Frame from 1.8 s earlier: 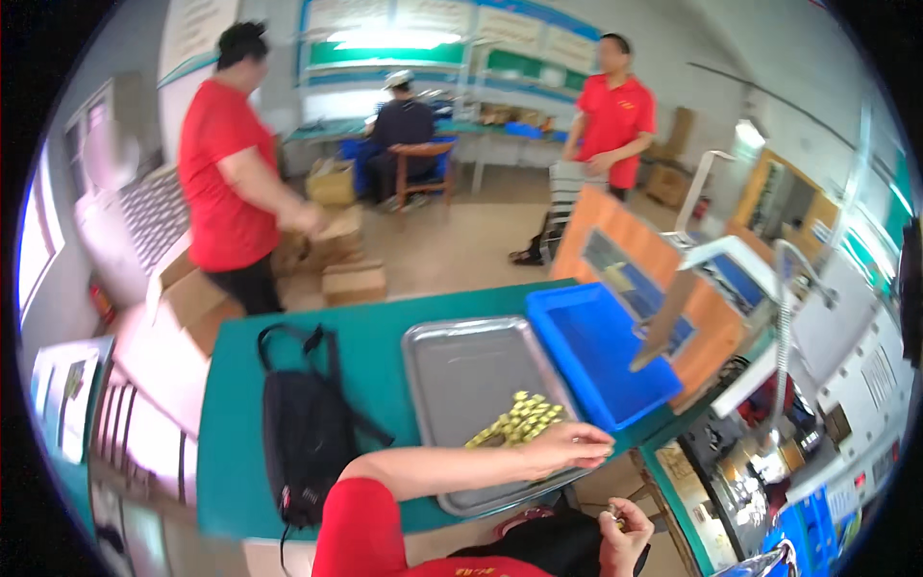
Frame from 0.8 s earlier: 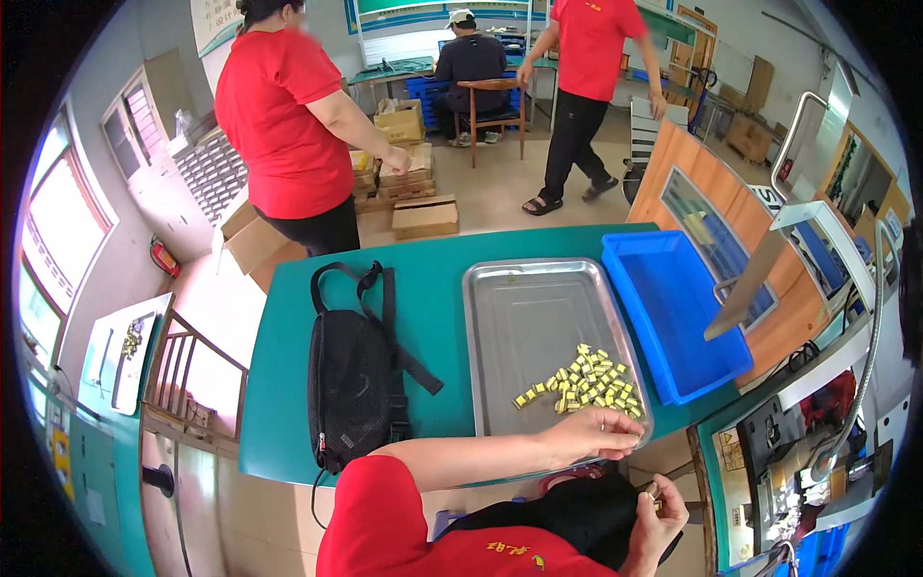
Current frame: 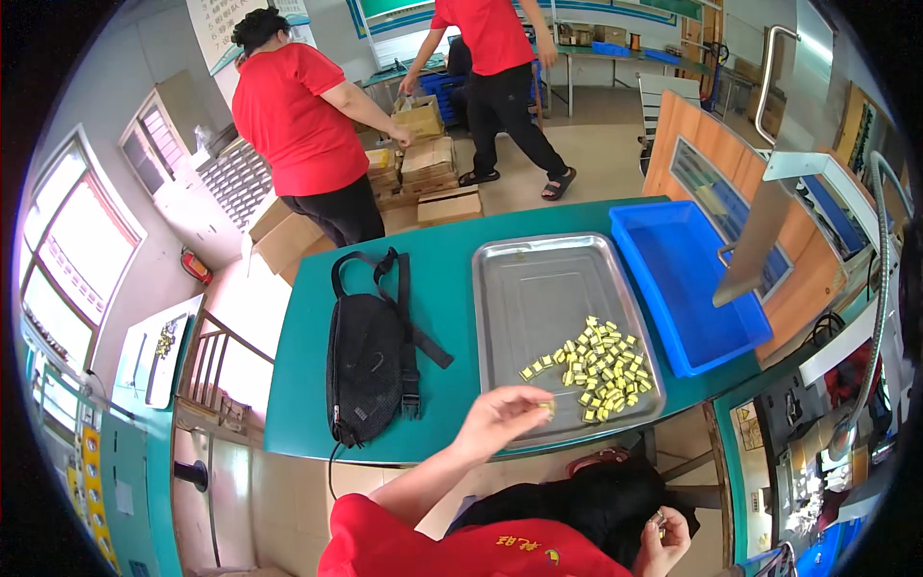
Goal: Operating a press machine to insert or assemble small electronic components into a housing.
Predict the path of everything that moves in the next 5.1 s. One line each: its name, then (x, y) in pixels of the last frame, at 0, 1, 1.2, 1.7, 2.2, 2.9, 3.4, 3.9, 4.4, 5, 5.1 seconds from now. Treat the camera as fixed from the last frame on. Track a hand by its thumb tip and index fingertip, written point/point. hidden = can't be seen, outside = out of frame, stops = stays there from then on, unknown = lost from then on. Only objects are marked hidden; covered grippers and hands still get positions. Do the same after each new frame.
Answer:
yellow taped transformer: (547, 408) (641, 510) (642, 515) (656, 515) (651, 526) (668, 525) (670, 524) (665, 530) (666, 534) hidden hidden
U-shaped metal housing: (659, 521) (673, 528) (676, 528) (676, 533) (669, 553) (677, 540) (679, 546) (670, 543) (672, 544) hidden hidden
left hand: (543, 416)/(551, 402) (635, 509)/(647, 503) (639, 513)/(650, 509) (650, 515)/(661, 510) (648, 523)/(659, 519) (664, 521)/(676, 514) (666, 517)/(677, 513) (661, 521)/(672, 515) (659, 529)/(672, 522) (671, 533)/(679, 522) (656, 519)/(660, 511)
right hand: (649, 522)/(662, 509) (661, 525)/(676, 513) (665, 528)/(679, 513) (665, 543)/(674, 531) (659, 550)/(674, 540) (664, 542)/(688, 531) (665, 547)/(689, 536) (659, 545)/(684, 534) (659, 545)/(683, 536) (660, 537)/(678, 525) (656, 524)/(672, 508)

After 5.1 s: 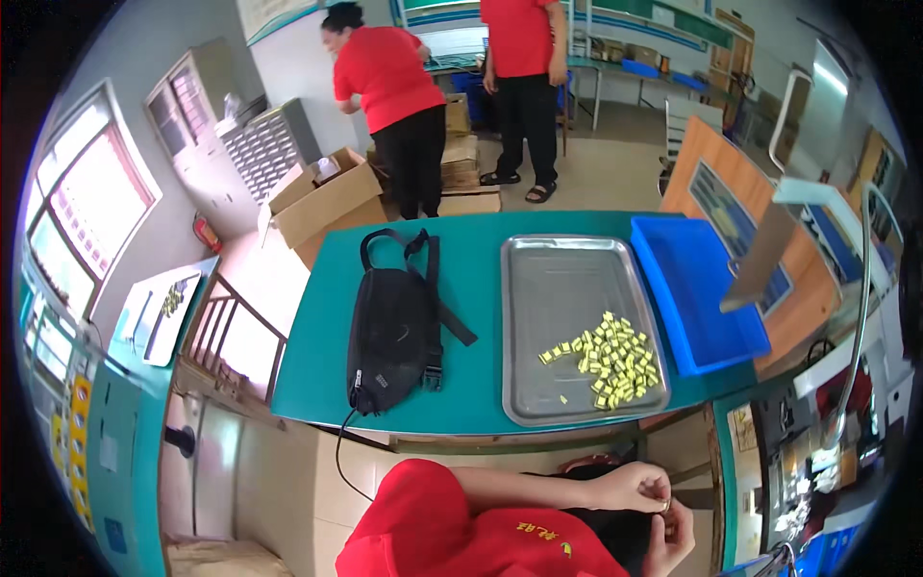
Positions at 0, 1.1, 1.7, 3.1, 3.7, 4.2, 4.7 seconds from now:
yellow taped transformer: hidden hidden hidden hidden (702, 549) (692, 540) (685, 515)
U-shaped metal housing: hidden hidden hidden hidden (705, 547) (694, 540) (686, 515)
left hand: (662, 508)/(666, 501) (643, 513)/(647, 507) (647, 518)/(650, 513) (660, 559)/(670, 555) (692, 548)/(715, 540) (682, 543)/(699, 536) (674, 521)/(690, 511)
right hand: (662, 513)/(677, 499) (653, 512)/(661, 498) (653, 519)/(660, 514) (652, 562)/(658, 556) (700, 552)/(705, 545) (708, 546)/(717, 539) (792, 488)/(800, 485)

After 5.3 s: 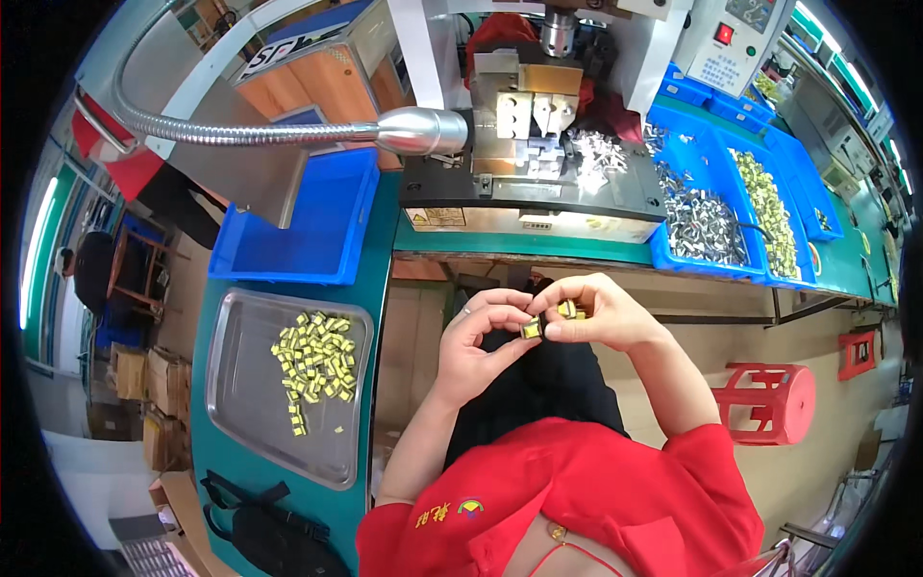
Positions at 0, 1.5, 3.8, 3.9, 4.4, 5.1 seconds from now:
yellow transformer with metal housing: (568, 309) (607, 200) hidden hidden (600, 260) hidden
left hand: (530, 343)/(526, 322) (523, 297)/(519, 259) (478, 374)/(475, 346) (477, 378)/(476, 350) (429, 424)/(420, 401) (359, 446)/(351, 432)
right hand: (548, 328)/(540, 315) (566, 199)/(564, 187) (560, 172)/(567, 171) (559, 175)/(568, 174) (574, 253)/(584, 258) (519, 356)/(522, 353)

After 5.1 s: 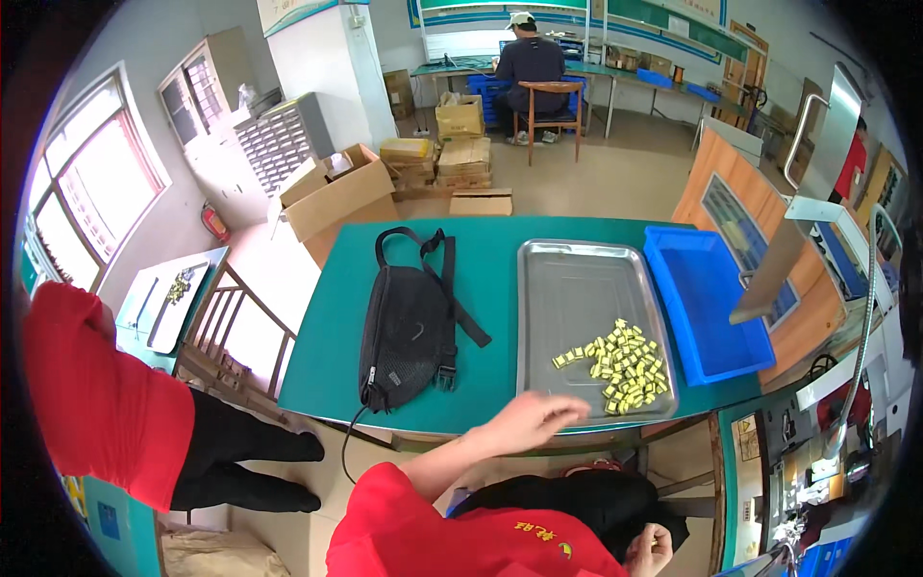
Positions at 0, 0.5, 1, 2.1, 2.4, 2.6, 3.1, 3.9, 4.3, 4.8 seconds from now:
yellow taped transformer: hidden hidden hidden hidden (591, 375) (613, 419) (628, 492) (678, 531) (667, 541) (669, 542)
U-shaped metal housing: hidden hidden hidden hidden hidden hidden (769, 557) (682, 574) (675, 569) (674, 565)
left hand: (573, 420)/(584, 410) (563, 388)/(569, 374) (575, 377)/(579, 359) (575, 377)/(585, 359) (587, 385)/(595, 366) (608, 429)/(620, 408) (619, 497)/(637, 486) (677, 527)/(685, 527) (662, 541)/(675, 537) (663, 543)/(675, 538)
right hand: (650, 528)/(650, 529) (665, 557)/(662, 553) unknown

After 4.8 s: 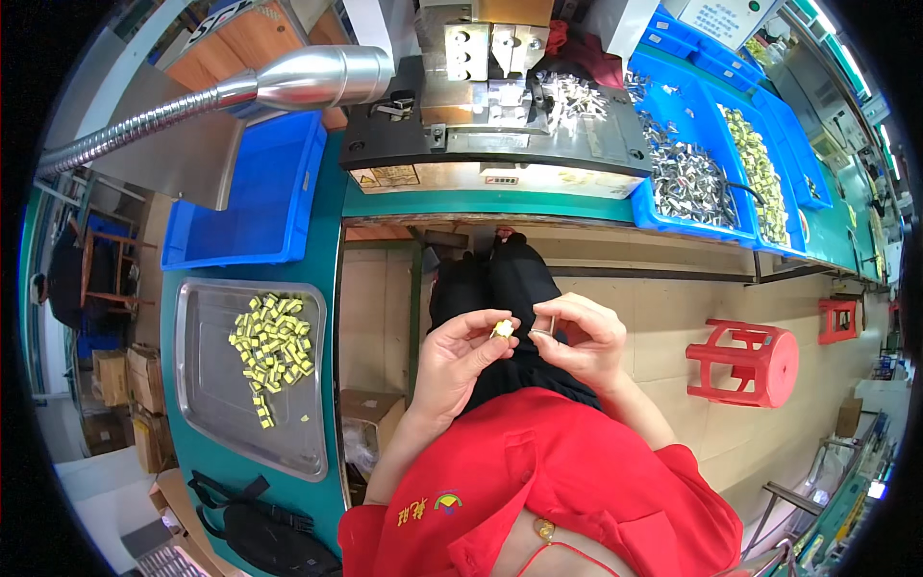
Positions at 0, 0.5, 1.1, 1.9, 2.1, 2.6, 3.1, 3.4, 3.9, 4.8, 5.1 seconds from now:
yellow taped transformer: (509, 95) (509, 95) (509, 95) (509, 95) (509, 95) (509, 95) (509, 95) (509, 95) (513, 154) (518, 275) (535, 289)
yellow taped transformer: (503, 329) (502, 324) (508, 332) (517, 341) (511, 331) (503, 322) (508, 326) (507, 327) (504, 323) (469, 301) (496, 300)
U-shaped metal housing: (544, 325) (533, 323) (525, 332) (514, 329) (511, 328) (505, 326) (508, 331) (508, 331) (506, 323) (471, 299) (496, 303)
left hand: (501, 343)/(503, 314) (489, 330)/(500, 305) (498, 338)/(505, 316) (512, 347)/(518, 326) (510, 341)/(513, 317) (502, 336)/(481, 292) (507, 338)/(487, 300) (506, 344)/(486, 304) (504, 335)/(500, 313) (477, 311)/(462, 294) (497, 318)/(486, 286)
right hand: (536, 335)/(537, 305) (537, 338)/(531, 305) (529, 347)/(521, 317) (522, 358)/(514, 327) (517, 350)/(508, 322) (522, 339)/(523, 308) (526, 337)/(524, 312) (517, 345)/(514, 330) (554, 249)/(559, 219) (497, 289)/(487, 266) (501, 309)/(497, 289)

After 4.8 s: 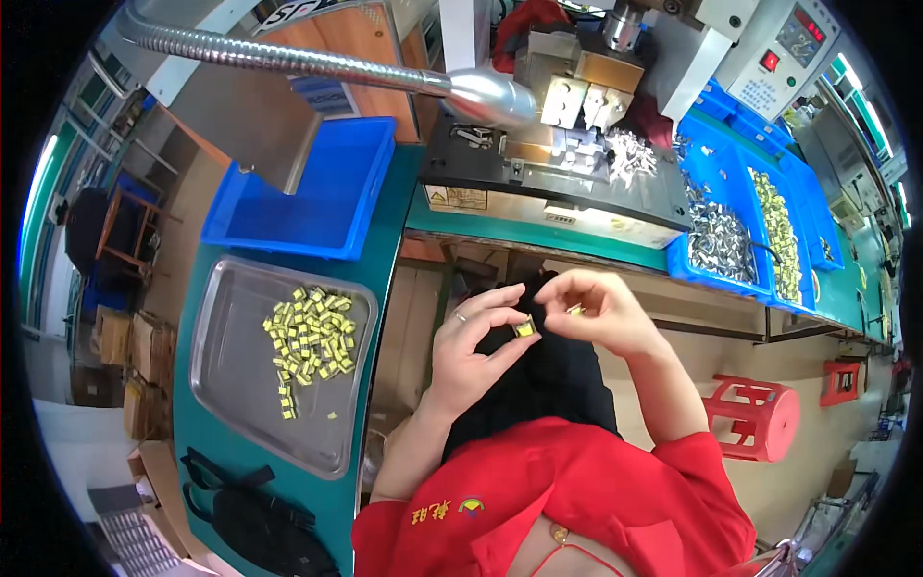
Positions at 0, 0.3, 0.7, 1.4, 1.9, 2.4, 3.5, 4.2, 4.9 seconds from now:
yellow taped transformer: (575, 309) (587, 323) hidden hidden hidden hidden hidden hidden hidden
yellow taped transformer: (525, 327) (549, 329) hidden hidden hidden hidden hidden hidden hidden
U-shaped metal housing: (526, 326) (549, 332) hidden hidden hidden hidden hidden hidden hidden
U-shaped metal housing: hidden hidden hidden hidden hidden hidden (653, 270) (589, 344) (573, 350)
left hand: (529, 338)/(520, 321) (546, 346)/(544, 315) (488, 353)/(473, 310) (469, 363)/(448, 323) (340, 393)/(321, 370) (334, 390)/(322, 379) (368, 392)/(364, 379) (515, 372)/(517, 348) (515, 366)/(521, 341)
right hand: (553, 319)/(545, 298) (553, 338)/(551, 320) (590, 172)/(588, 163) (585, 167)/(589, 145) (672, 185)/(674, 177) (656, 180)/(658, 179) (659, 279)/(648, 250) (576, 354)/(581, 330) (567, 365)/(566, 334)

